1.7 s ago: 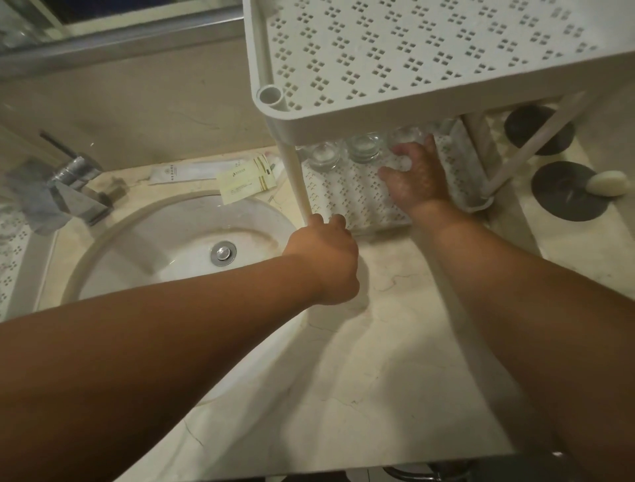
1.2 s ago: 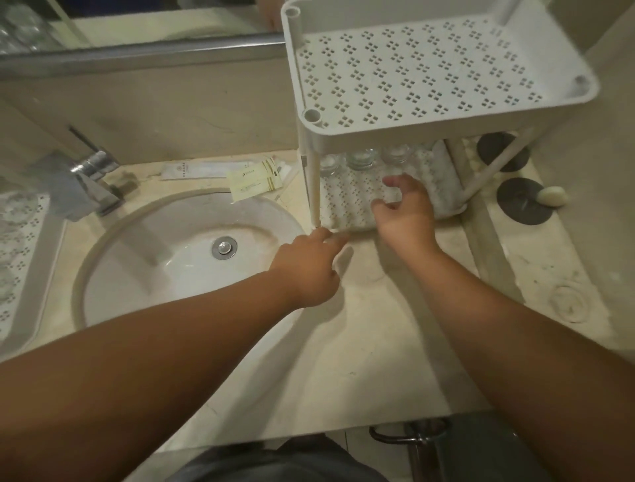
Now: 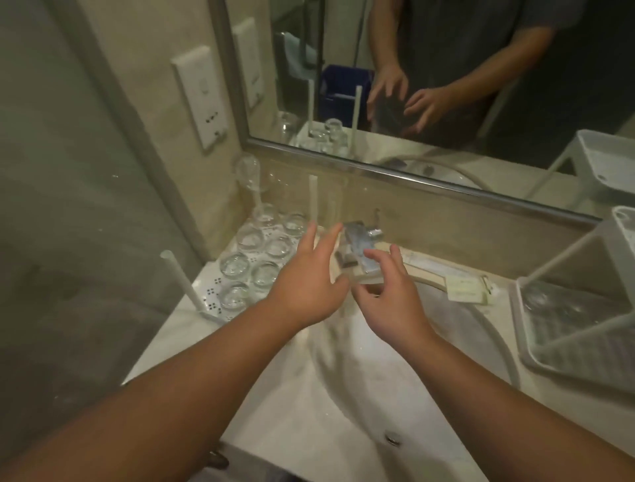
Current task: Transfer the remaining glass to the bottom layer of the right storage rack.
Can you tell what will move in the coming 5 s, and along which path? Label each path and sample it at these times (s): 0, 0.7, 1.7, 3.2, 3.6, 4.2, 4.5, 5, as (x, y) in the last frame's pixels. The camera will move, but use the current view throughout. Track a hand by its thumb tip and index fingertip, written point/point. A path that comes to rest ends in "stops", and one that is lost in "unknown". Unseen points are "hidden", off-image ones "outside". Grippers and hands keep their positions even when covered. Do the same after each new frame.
clear drinking glass: (247, 172) (247, 172) (243, 166) (237, 213) (244, 209) (306, 210) (370, 225) (500, 289)
left hand: (344, 275)/(338, 221) (250, 206)/(244, 187) (242, 207)/(239, 196) (232, 183)/(247, 205) (256, 192)/(232, 175) (325, 224)/(293, 174) (388, 250)/(363, 191) (524, 316)/(500, 257)
right hand: (353, 287)/(357, 254) (254, 206)/(248, 177) (245, 182)/(247, 153) (210, 232)/(224, 179) (233, 232)/(264, 167) (294, 249)/(339, 165) (349, 265)/(402, 188) (476, 319)/(517, 266)

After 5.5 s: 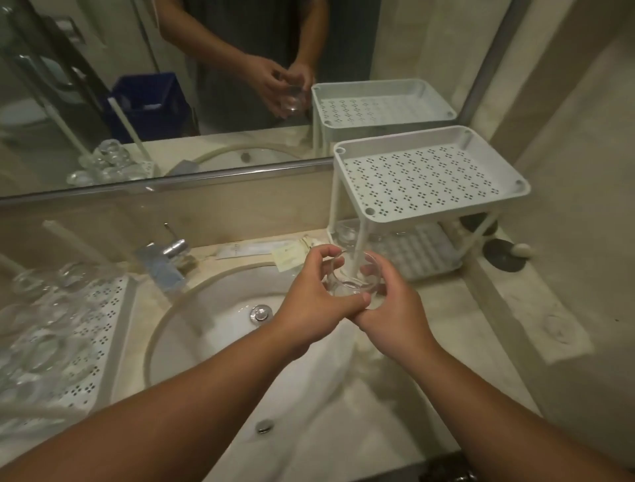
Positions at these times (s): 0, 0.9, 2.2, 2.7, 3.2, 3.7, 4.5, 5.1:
clear drinking glass: (352, 275) (418, 255) (423, 243) (426, 235) stops
left hand: (370, 298)/(346, 250) (428, 266)/(403, 233) (426, 250)/(426, 250) (435, 250)/(416, 235) (439, 245)/(419, 230) (433, 250)/(420, 235) (350, 308)/(354, 286) (146, 358)/(132, 321)
right hand: (341, 309)/(360, 253) (415, 271)/(437, 241) (424, 264)/(429, 257) (430, 262)/(431, 249) (408, 265)/(417, 245) (427, 260)/(432, 239) (379, 300)/(381, 285) (175, 333)/(175, 303)

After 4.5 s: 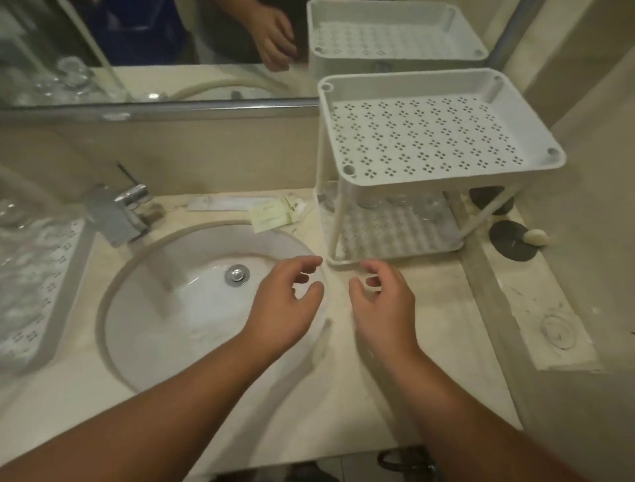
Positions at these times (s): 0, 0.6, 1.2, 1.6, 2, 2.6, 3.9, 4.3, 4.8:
left hand: (317, 284)/(325, 260) (47, 322)/(32, 277) outside outside outside outside outside outside outside
right hand: (355, 278)/(359, 262) (91, 295)/(91, 260) outside outside outside outside outside outside outside

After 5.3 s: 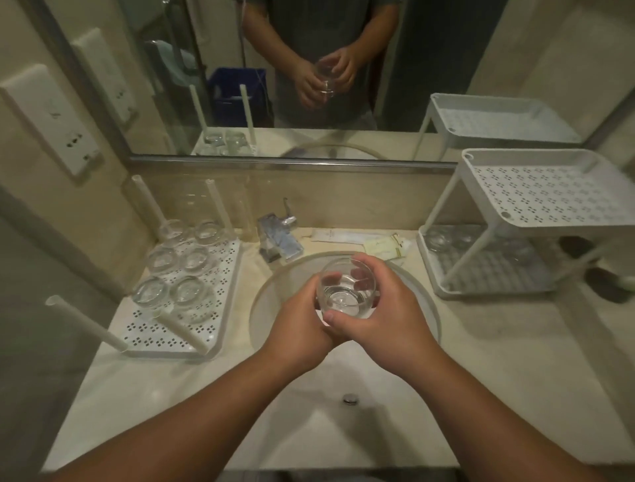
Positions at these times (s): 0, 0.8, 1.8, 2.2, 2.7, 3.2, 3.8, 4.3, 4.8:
clear drinking glass: (347, 290) (502, 292) (458, 266) (451, 265) (446, 257) stops
left hand: (359, 332)/(346, 280) (496, 317)/(480, 277) (481, 289)/(470, 245) (482, 288)/(472, 247) (475, 284)/(470, 246) (476, 281)/(476, 245) (450, 292)/(440, 256) (367, 308)/(361, 279) (253, 286)/(242, 249)
right hand: (324, 321)/(348, 257) (501, 299)/(521, 266) (459, 275)/(476, 251) (455, 272)/(470, 252) (447, 262)/(460, 247) (442, 258)/(457, 242) (473, 277)/(490, 262) (407, 309)/(416, 288) (265, 291)/(274, 265)

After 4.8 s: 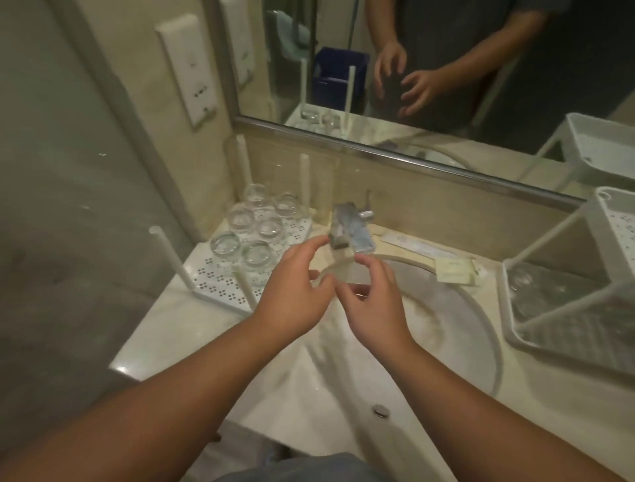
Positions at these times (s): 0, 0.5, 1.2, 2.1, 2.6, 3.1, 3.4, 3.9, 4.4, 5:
clear drinking glass: (258, 256) (258, 256) (252, 255) (212, 201) (198, 204) (192, 193) (213, 190) (324, 216) (504, 293) (623, 364)
left hand: (329, 271)/(328, 232) (237, 230)/(238, 204) (224, 266)/(234, 249) (210, 209)/(235, 234) (196, 178)/(240, 227) (207, 176)/(210, 186) (233, 184)/(214, 167) (342, 234)/(319, 180) (514, 332)/(499, 261) (625, 393)/(608, 325)
right hand: (337, 280)/(352, 257) (266, 256)/(275, 227) (251, 271)/(254, 240) (217, 227)/(214, 181) (202, 241)/(192, 189) (186, 224)/(214, 146) (199, 232)/(239, 144) (304, 251)/(343, 186) (453, 319)/(508, 265) (565, 380)/(609, 340)

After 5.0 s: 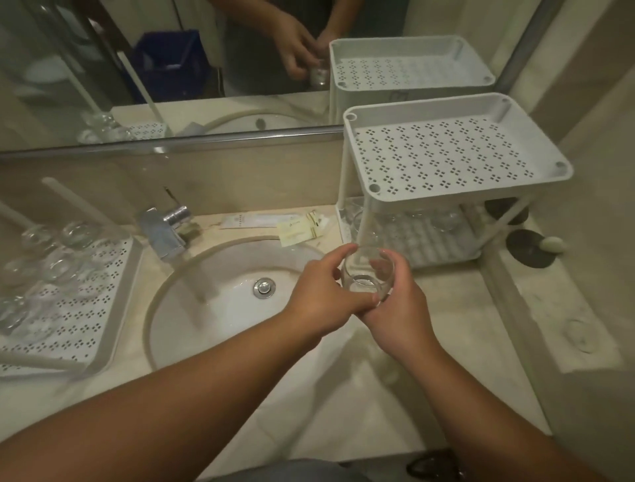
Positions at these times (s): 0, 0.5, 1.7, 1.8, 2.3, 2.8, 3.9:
clear drinking glass: (367, 275) (418, 245) (405, 235) (404, 234) (402, 226) (400, 227) (368, 237)
left hand: (379, 300)/(362, 241) (412, 266)/(390, 241) (371, 304)/(370, 272) (370, 303)/(370, 270) (369, 304)/(372, 265) (367, 304)/(372, 266) (235, 310)/(232, 277)
right hand: (351, 305)/(376, 252) (390, 265)/(425, 230) (385, 255)/(412, 227) (385, 254)/(412, 227) (382, 239)/(411, 220) (379, 240)/(407, 219) (286, 308)/(299, 275)

